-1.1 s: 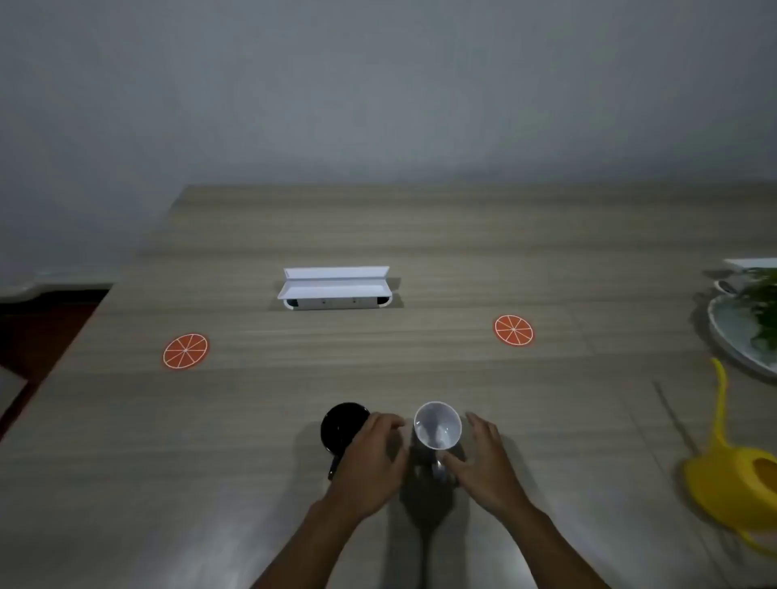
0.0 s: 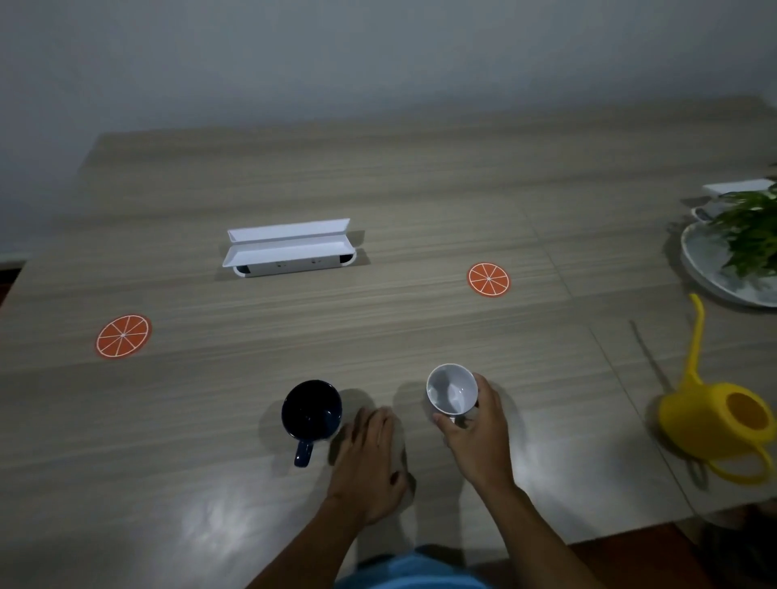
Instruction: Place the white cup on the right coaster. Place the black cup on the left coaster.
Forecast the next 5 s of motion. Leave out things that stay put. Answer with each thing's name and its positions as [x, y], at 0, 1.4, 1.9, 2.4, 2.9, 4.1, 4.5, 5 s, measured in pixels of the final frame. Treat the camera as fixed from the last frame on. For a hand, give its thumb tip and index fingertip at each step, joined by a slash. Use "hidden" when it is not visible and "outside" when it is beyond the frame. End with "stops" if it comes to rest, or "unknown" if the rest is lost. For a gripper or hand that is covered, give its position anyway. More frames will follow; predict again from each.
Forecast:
white cup: [452, 393] [502, 268] [501, 261] [498, 265] stops
black cup: [312, 414] [312, 414] [312, 414] [312, 414] [312, 414] [312, 414] [314, 413] [282, 408]
left hand: [406, 467]/[388, 408] [440, 384]/[417, 345] [440, 382]/[418, 346] [439, 383]/[417, 346] [440, 380]/[418, 347] [316, 462]/[300, 454] [302, 446]/[300, 454] [259, 436]/[266, 445]
right hand: [432, 416]/[460, 375] [488, 279]/[519, 256] [493, 277]/[514, 247] [493, 279]/[519, 250] [503, 308]/[534, 290] [375, 461]/[397, 405] [367, 458]/[395, 404] [315, 445]/[343, 394]

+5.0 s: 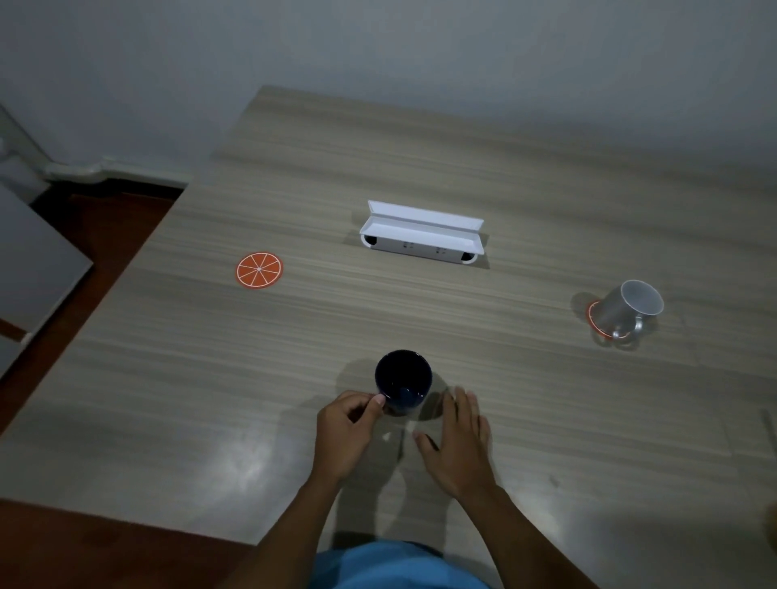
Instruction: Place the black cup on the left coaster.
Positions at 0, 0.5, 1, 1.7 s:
black cup: [403, 381] [286, 291] [244, 246] [248, 245]
left hand: [378, 400]/[385, 410] [275, 314]/[277, 311] [240, 266]/[242, 268] [244, 269]/[244, 272]
right hand: [417, 426]/[449, 387] [327, 371]/[361, 333] stops

